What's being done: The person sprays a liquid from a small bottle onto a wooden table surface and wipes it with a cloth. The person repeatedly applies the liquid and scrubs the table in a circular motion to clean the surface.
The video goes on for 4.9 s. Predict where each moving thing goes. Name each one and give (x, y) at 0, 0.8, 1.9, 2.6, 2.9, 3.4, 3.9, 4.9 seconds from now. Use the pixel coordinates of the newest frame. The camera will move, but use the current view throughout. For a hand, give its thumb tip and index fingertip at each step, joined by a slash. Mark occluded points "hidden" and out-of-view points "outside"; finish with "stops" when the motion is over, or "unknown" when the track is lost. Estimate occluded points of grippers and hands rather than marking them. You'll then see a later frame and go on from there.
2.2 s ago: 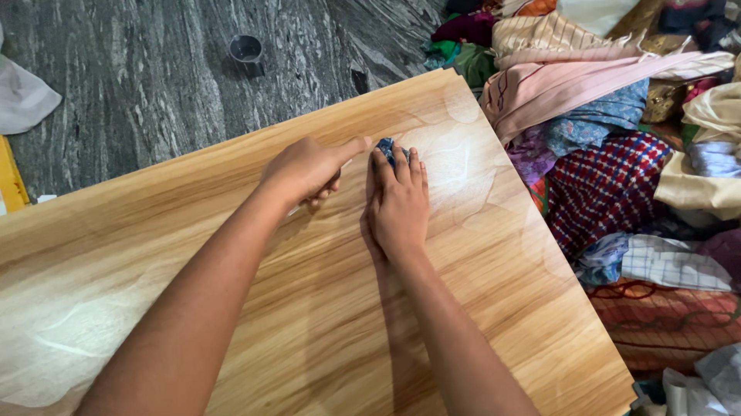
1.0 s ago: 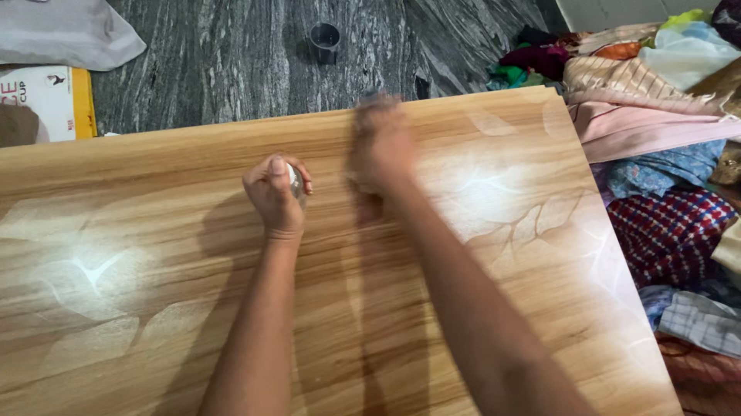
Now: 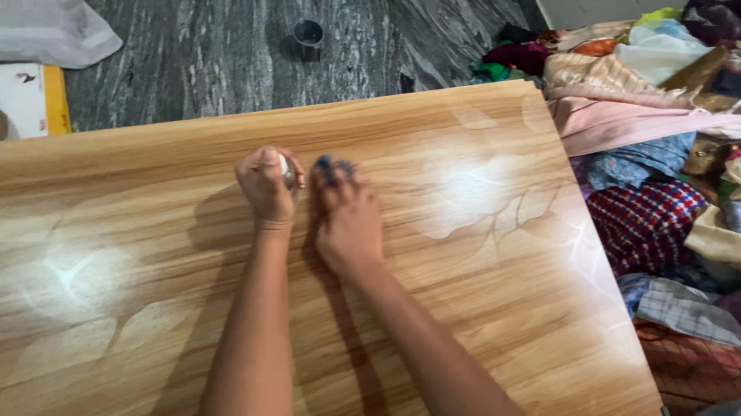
small clear spray bottle: (286, 171) (275, 179) (269, 197) (249, 256) (249, 276) (259, 294) (265, 294) (285, 307)
small blue patterned cloth: (331, 170) (355, 171) (327, 227) (386, 204) (350, 252) (402, 215) (460, 214) (498, 231)
left hand: (271, 150)/(292, 162) (255, 154)/(277, 164) (234, 171)/(261, 183) (211, 254)/(249, 250) (211, 269)/(249, 266) (226, 286)/(260, 277) (238, 284)/(268, 274) (255, 298)/(280, 284)
right hand: (333, 218)/(326, 168) (343, 210)/(349, 178) (330, 267)/(328, 228) (373, 247)/(382, 211) (357, 298)/(343, 262) (387, 247)/(398, 210) (447, 240)/(452, 203) (481, 259)/(488, 221)

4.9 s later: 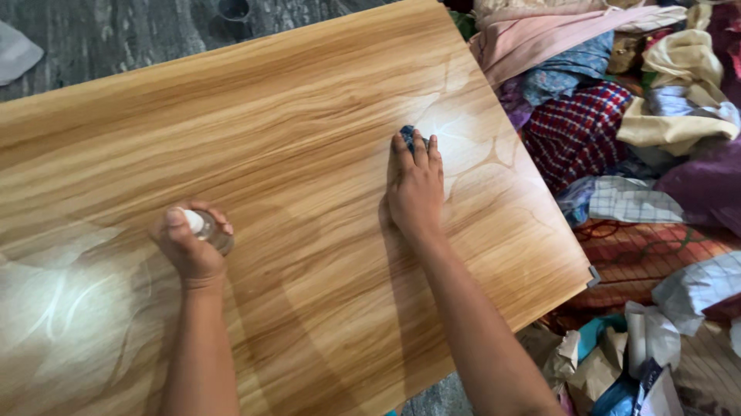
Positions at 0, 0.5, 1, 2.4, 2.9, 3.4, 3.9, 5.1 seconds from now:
small clear spray bottle: (207, 229) (202, 246) (207, 258) (186, 259) (221, 262) (370, 368) (395, 370) (241, 374)
small blue patterned cloth: (410, 138) (253, 245) (400, 178) (298, 274) (390, 222) (426, 228) (422, 221) (375, 230)
left hand: (167, 215)/(203, 213) (164, 232)/(201, 231) (166, 242)/(203, 244) (142, 246)/(180, 248) (186, 222)/(219, 244) (381, 311)/(379, 357) (410, 321)/(394, 374) (195, 411)/(248, 357)
right hand: (400, 169)/(399, 130) (266, 288)/(246, 246) (381, 211)/(389, 171) (300, 309)/(292, 272) (377, 253)/(381, 217) (431, 264)/(417, 229) (423, 259)/(414, 223) (362, 269)/(367, 229)

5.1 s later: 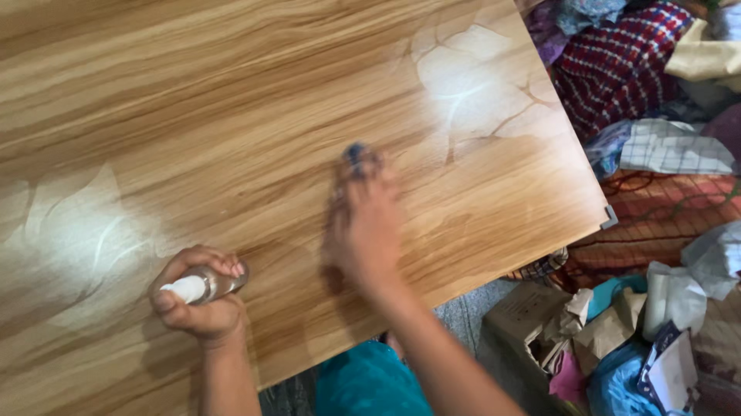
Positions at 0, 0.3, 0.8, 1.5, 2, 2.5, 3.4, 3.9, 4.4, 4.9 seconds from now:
small clear spray bottle: (208, 284) (204, 276) (196, 278) (188, 269) (185, 267) (188, 271) (186, 267) (180, 268) (180, 269) (187, 267)
small blue patterned cloth: (358, 158) (304, 216) (367, 188) (471, 186) (330, 266) (415, 249) (406, 264) (414, 238) (301, 289) (283, 294)
left hand: (152, 307)/(221, 273) (155, 284)/(224, 268) (157, 290)/(218, 261) (146, 277)/(211, 254) (136, 278)/(204, 249) (142, 276)/(212, 255) (135, 281)/(202, 252) (122, 282)/(194, 254) (122, 284)/(186, 251) (131, 278)/(198, 255)
right hand: (342, 199)/(350, 157) (312, 269)/(296, 218) (352, 222)/(360, 180) (453, 220)/(457, 173) (342, 309)/(320, 269) (408, 289)/(398, 247) (398, 308)/(389, 267) (411, 271)/(402, 241) (294, 343)/(284, 293) (285, 339)/(269, 299)

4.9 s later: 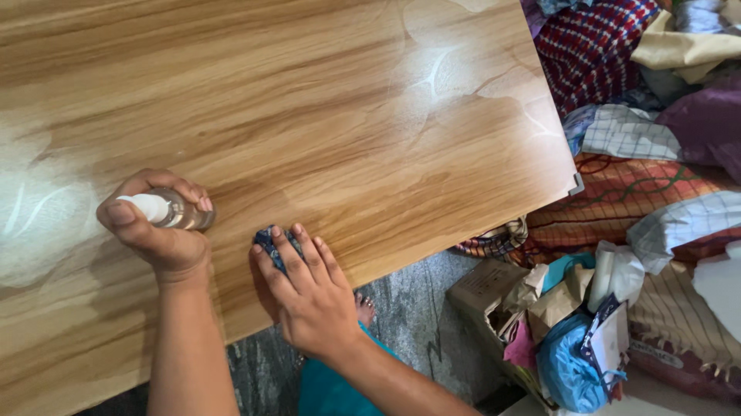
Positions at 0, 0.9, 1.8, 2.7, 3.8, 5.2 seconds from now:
small clear spray bottle: (171, 209) (186, 214) (180, 208) (183, 213) (187, 204) outside
small blue patterned cloth: (274, 244) (265, 274) (217, 276) (243, 225) (305, 90) (342, 251)
left hand: (110, 212)/(181, 201) (123, 201)/(190, 198) (127, 198)/(183, 187) (127, 209)/(189, 192) (136, 196)/(197, 190) outside
right hand: (276, 289)/(260, 246) (253, 328)/(258, 277) (213, 326)/(208, 290) (261, 265)/(239, 226) (316, 137)/(287, 93) (353, 282)/(326, 245)

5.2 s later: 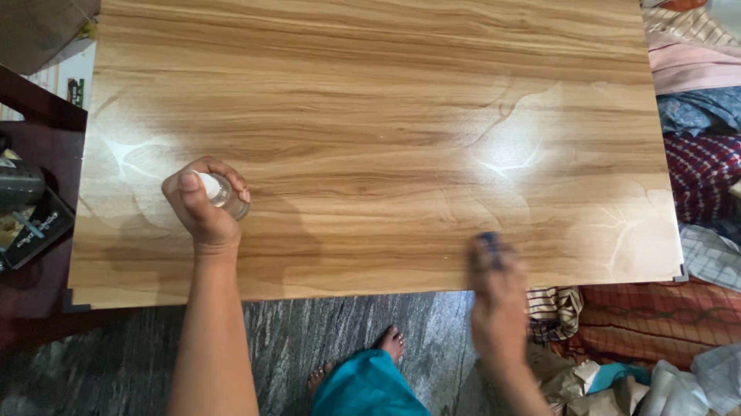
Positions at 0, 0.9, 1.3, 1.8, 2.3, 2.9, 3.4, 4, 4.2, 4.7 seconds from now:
small clear spray bottle: (223, 194) (224, 199) (249, 188) (272, 174) (274, 170) (282, 164) (286, 172) (302, 151) stops
small blue patterned cloth: (489, 246) (549, 147) (290, 132) (506, 98) (366, 70) (474, 240) (505, 136) (485, 233) (383, 235) (485, 174)
left hand: (182, 176)/(232, 184) (186, 184)/(231, 186) (217, 168)/(257, 177) (247, 156)/(276, 165) (246, 146)/(281, 164) (256, 143)/(284, 156) (261, 151)/(288, 166) (282, 129)/(306, 149) stops
right hand: (488, 276)/(477, 237) (523, 162)/(534, 136) (308, 174)/(301, 137) (482, 117)/(508, 97) (366, 97)/(368, 82) (467, 262)/(476, 238) (495, 157)/(506, 134) (461, 261)/(482, 231) (378, 279)/(383, 233) (449, 191)/(489, 172)

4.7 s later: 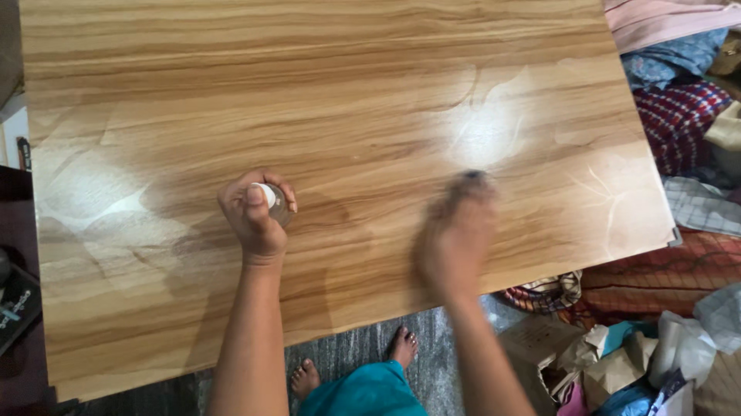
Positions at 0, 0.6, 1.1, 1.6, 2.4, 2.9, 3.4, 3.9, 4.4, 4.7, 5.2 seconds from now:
small clear spray bottle: (273, 201) (295, 200) (306, 189) (316, 178) (326, 167) (314, 153) (315, 115) (321, 103) (327, 91) (335, 79) (336, 70)
small blue patterned cloth: (472, 183) (486, 155) (432, 140) (373, 178) (351, 130) (456, 84) (337, 83) (423, 54) (447, 43) (367, 53) (453, 30)
left hand: (252, 191)/(285, 192) (279, 190)/(304, 194) (286, 172)/(310, 181) (298, 160)/(319, 171) (305, 149)/(325, 159) (294, 135)/(314, 145) (296, 92)/(315, 114) (304, 82)/(320, 104) (308, 66)/(325, 92) (318, 51)/(335, 77) (322, 40)/(339, 74)
right hand: (438, 205)/(475, 179) (466, 172)/(488, 147) (432, 167)/(432, 145) (367, 234)/(374, 187) (341, 177)/(352, 130) (442, 106)/(456, 79) (335, 122)/(331, 81) (396, 87)/(415, 51) (427, 71)/(444, 38) (366, 95)/(366, 48) (426, 57)/(441, 27)

